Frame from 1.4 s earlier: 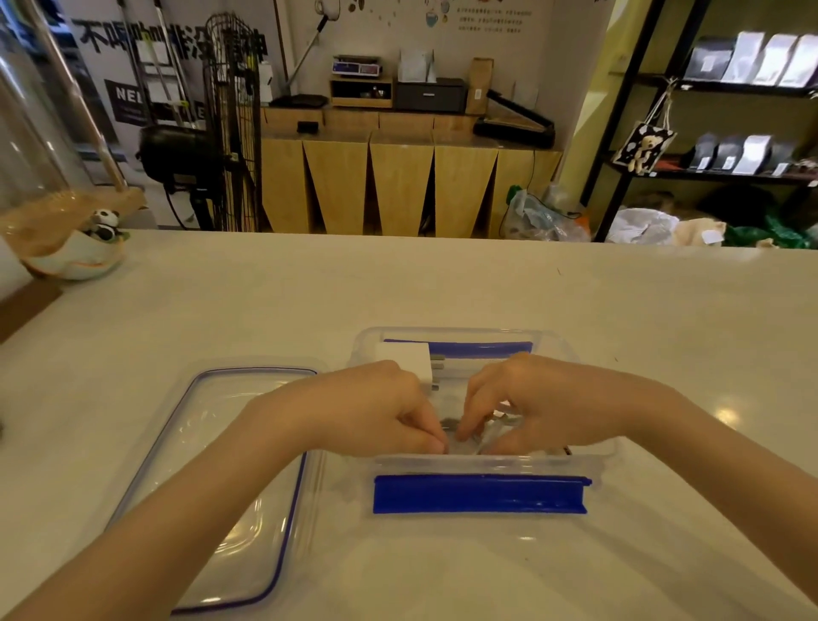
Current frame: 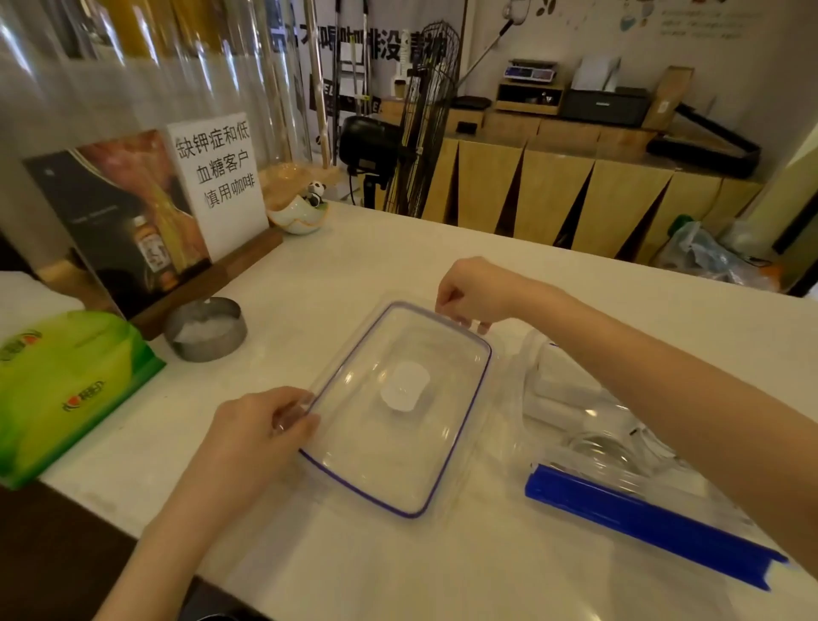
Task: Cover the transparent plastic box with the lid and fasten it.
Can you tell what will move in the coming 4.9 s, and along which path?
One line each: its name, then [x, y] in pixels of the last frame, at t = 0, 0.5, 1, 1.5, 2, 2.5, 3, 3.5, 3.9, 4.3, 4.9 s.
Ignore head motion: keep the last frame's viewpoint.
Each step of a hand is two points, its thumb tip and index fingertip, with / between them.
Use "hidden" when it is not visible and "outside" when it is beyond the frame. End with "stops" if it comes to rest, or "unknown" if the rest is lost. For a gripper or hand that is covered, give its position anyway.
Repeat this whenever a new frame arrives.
clear plastic lid with blue rim: [399, 405] [527, 257] [690, 338] [683, 410] [669, 420] [666, 420] [680, 425] [647, 417] stops
left hand: [316, 405]/[317, 382] [414, 242]/[438, 262] [572, 371]/[583, 322] [587, 453]/[589, 388] [581, 461]/[578, 418] [595, 513]/[602, 423] [620, 492]/[615, 415] [595, 339]/[588, 319] [592, 338]/[579, 351] [585, 332]/[587, 322] [581, 330]/[586, 326]
right hand: [444, 308]/[439, 314] [645, 211]/[634, 196] outside outside [792, 533]/[779, 454] [728, 560]/[730, 469] [760, 523]/[728, 471] [717, 365]/[715, 343] [706, 365]/[680, 376] [715, 365]/[691, 352] [717, 363]/[697, 356]

